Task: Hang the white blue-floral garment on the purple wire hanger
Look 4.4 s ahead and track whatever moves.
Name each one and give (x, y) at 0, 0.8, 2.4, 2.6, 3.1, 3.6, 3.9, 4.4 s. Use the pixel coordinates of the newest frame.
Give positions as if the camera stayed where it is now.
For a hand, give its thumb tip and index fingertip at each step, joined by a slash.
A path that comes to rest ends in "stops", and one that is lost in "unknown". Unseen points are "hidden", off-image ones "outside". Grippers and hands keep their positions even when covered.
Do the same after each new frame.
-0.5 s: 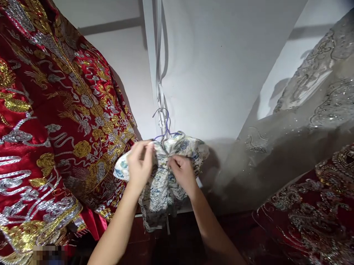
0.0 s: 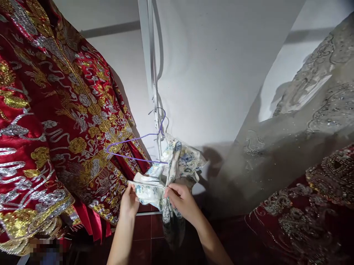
white blue-floral garment: (169, 184) (165, 220) (160, 192) (168, 193) (172, 195) (165, 192) (159, 190) (159, 195)
purple wire hanger: (152, 146) (158, 149) (171, 146) (173, 142) (165, 144) (164, 141) (161, 141) (150, 172)
left hand: (134, 181)/(133, 186) (161, 189)/(164, 192) (136, 154)/(142, 148) (137, 155)/(143, 153) (124, 156)/(128, 151) (123, 164)/(123, 159) (121, 163)/(119, 155) (140, 174)/(145, 160)
right hand: (166, 190)/(166, 200) (164, 204)/(156, 193) (187, 173)/(190, 156) (213, 162)/(221, 141) (213, 161)/(213, 159) unknown

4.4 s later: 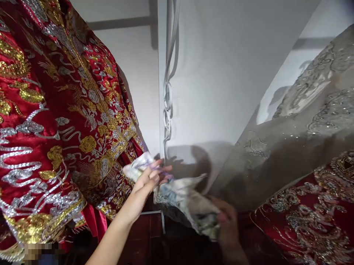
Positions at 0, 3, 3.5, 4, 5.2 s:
white blue-floral garment: (178, 197) (178, 195) (173, 187) (181, 184) (158, 174)
purple wire hanger: (163, 174) (168, 153) (161, 154) (176, 151) (170, 150)
left hand: (159, 176)/(160, 161) (163, 183)/(164, 195) (158, 188)/(158, 197) (170, 182)/(170, 185) (162, 185)/(166, 180)
right hand: (222, 214)/(211, 204) (229, 139)/(224, 145) (229, 137)/(223, 144) unknown

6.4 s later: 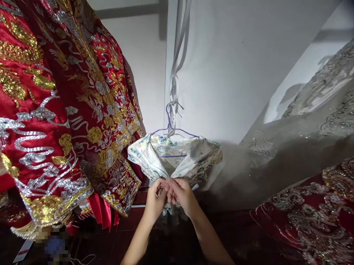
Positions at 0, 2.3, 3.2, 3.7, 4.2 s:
white blue-floral garment: (174, 166) (188, 231) (166, 186) (173, 180) (173, 187)
purple wire hanger: (172, 140) (172, 140) (172, 140) (181, 143) (183, 141)
left hand: (169, 186)/(169, 188) (192, 205)/(192, 185) (155, 194)/(150, 197) (139, 164)/(140, 165) (160, 146)/(162, 140)

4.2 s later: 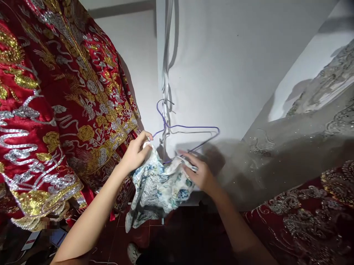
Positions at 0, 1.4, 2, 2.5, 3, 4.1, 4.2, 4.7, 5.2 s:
white blue-floral garment: (160, 185) (169, 181) (177, 178) (151, 215) (153, 185) (163, 168) (163, 169) (160, 171) (167, 167)
purple wire hanger: (174, 140) (163, 133) (148, 138) (140, 168) (170, 145) (165, 143) (165, 143) (167, 140) (167, 140)
left hand: (150, 144)/(153, 139) (133, 142)/(136, 141) (147, 142)/(147, 143) (150, 148)/(144, 169) unknown

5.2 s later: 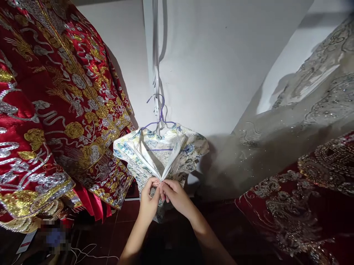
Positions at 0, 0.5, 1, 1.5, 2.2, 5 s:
white blue-floral garment: (160, 162) (161, 161) (159, 170) (147, 165) (172, 205) (176, 168)
purple wire hanger: (160, 134) (160, 134) (160, 134) (160, 134) (160, 134) (178, 120)
left hand: (162, 186)/(162, 185) (165, 182)/(165, 188) (154, 144)/(158, 136) (98, 152)/(101, 154) (174, 182)/(177, 188) (147, 122)/(167, 124)
right hand: (160, 183)/(162, 194) (167, 144)/(164, 153) (163, 142)/(161, 153) (156, 178)/(158, 186) (162, 204)/(157, 195) (237, 169)/(222, 165)

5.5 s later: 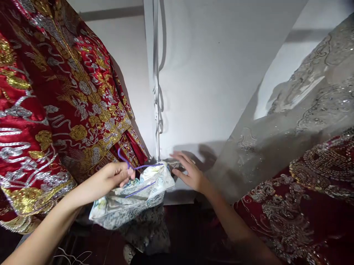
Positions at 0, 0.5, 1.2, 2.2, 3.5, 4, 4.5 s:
white blue-floral garment: (137, 202) (151, 160) (161, 167) (159, 169) (170, 168) (157, 186) (141, 208)
purple wire hanger: (136, 178) (141, 116) (158, 140) (152, 128) (165, 139) (155, 140) (155, 140)
left hand: (133, 171)/(133, 182) (138, 163)/(141, 154) (159, 183)/(164, 182) (150, 131)/(140, 127) (136, 139)/(135, 134) unknown
right hand: (175, 170)/(171, 158) (192, 113)/(189, 118) (202, 142)/(199, 143) (157, 187)/(160, 196) (204, 162)/(205, 165) unknown

